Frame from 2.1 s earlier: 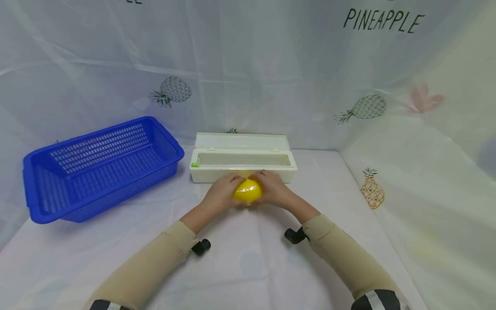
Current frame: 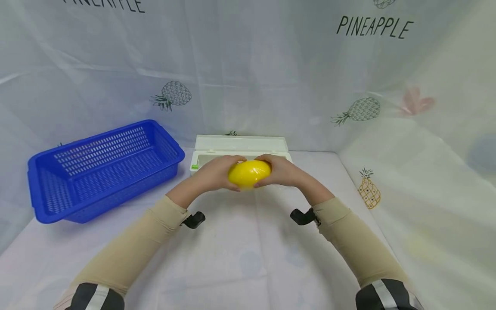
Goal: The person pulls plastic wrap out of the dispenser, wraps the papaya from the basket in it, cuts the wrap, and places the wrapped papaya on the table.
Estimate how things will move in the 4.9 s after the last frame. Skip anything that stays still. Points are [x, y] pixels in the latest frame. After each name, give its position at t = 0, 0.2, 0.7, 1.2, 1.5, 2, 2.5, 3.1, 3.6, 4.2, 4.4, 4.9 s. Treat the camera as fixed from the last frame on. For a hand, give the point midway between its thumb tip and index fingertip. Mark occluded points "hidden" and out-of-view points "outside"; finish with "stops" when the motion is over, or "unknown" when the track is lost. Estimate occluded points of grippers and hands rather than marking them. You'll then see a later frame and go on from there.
yellow papaya: [249, 174] [249, 170] [249, 163] [249, 147] [249, 138] [247, 123] [248, 110] [249, 101] [250, 94] [250, 109] [251, 121] [249, 166]
clear plastic wrap sheet: hidden hidden hidden [248, 163] [247, 156] [244, 147] [245, 137] [246, 132] [246, 128] [247, 138] [247, 147] [246, 169]
left hand: [244, 176] [244, 172] [243, 158] [240, 144] [238, 133] [235, 117] [236, 103] [237, 93] [238, 85] [239, 101] [239, 115] [236, 163]
right hand: [255, 174] [256, 167] [258, 164] [262, 144] [261, 133] [262, 114] [264, 100] [266, 90] [267, 81] [269, 98] [270, 112] [264, 158]

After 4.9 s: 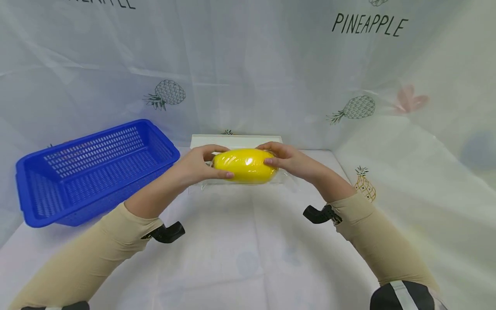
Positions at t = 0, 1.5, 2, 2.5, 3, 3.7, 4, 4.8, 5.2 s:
yellow papaya: [245, 166] [244, 205] [245, 204] [244, 204] [241, 210] [241, 204] [240, 205] [235, 198] [235, 192]
clear plastic wrap sheet: [243, 169] [239, 191] [239, 191] [236, 191] [233, 191] [238, 183] [239, 184] [236, 184] [232, 185]
left hand: [232, 163] [234, 206] [223, 198] [206, 199] [193, 203] [235, 208] [234, 209] [230, 197] [211, 185]
right hand: [260, 157] [251, 208] [255, 208] [255, 209] [251, 213] [247, 207] [246, 207] [242, 199] [243, 192]

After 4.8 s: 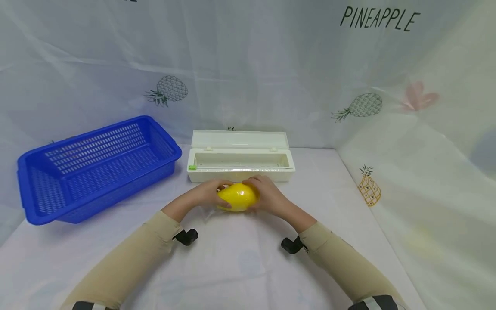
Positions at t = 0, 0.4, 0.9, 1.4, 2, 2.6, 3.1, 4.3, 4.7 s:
yellow papaya: [238, 197] [237, 191] stops
left hand: [232, 196] [213, 183] [202, 189] [192, 191] [201, 185] [187, 170] [198, 161] stops
right hand: [245, 198] [245, 191] [245, 184] [245, 186] [244, 187] [243, 187] [239, 182] [197, 166] [197, 166]

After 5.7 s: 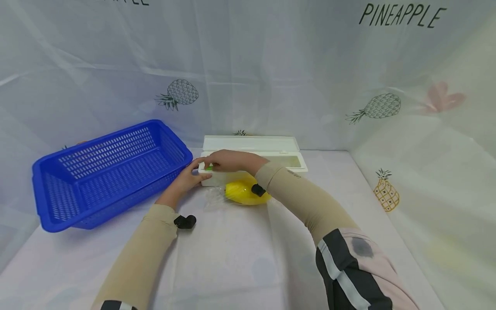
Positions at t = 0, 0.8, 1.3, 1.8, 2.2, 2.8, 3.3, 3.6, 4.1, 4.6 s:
green sliding cutter: [209, 168] [227, 165] [256, 168] [287, 168] [301, 168] stops
right hand: [206, 170] [222, 169] [253, 170] [283, 171] [301, 172] [301, 175] [281, 167] [262, 170] [257, 172] [257, 173]

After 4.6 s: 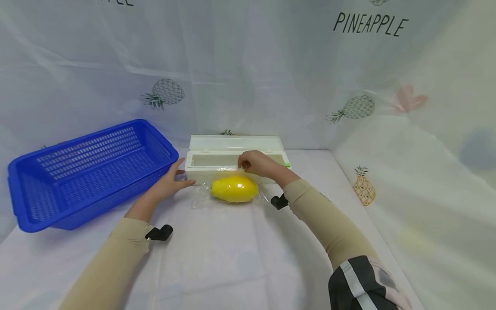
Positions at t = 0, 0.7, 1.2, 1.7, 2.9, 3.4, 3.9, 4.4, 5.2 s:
yellow papaya: [235, 189] [235, 189] [236, 187] [236, 188] [238, 186] [236, 189] [237, 194] [240, 199] [238, 201]
clear plastic wrap sheet: [233, 186] [234, 186] [236, 186] [237, 187] [238, 186] [236, 189] [237, 194] [250, 208] [244, 212]
left hand: [186, 171] [226, 179] [234, 181] [234, 184] [233, 187] [233, 179] [233, 186] [234, 191] [231, 194]
right hand: [243, 171] [243, 170] [245, 172] [246, 173] [240, 186] [240, 191] [238, 198] [243, 189] [238, 196]

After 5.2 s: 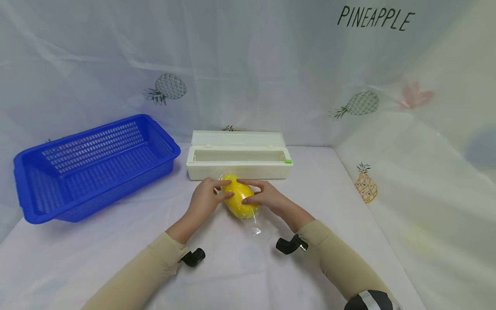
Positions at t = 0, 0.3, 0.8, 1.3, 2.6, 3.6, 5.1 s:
left hand: [232, 190] [234, 184] [240, 188] [243, 189] [246, 187] [240, 189] [233, 235]
right hand: [239, 192] [242, 190] [244, 191] [248, 193] [265, 240] [250, 202] [253, 219]

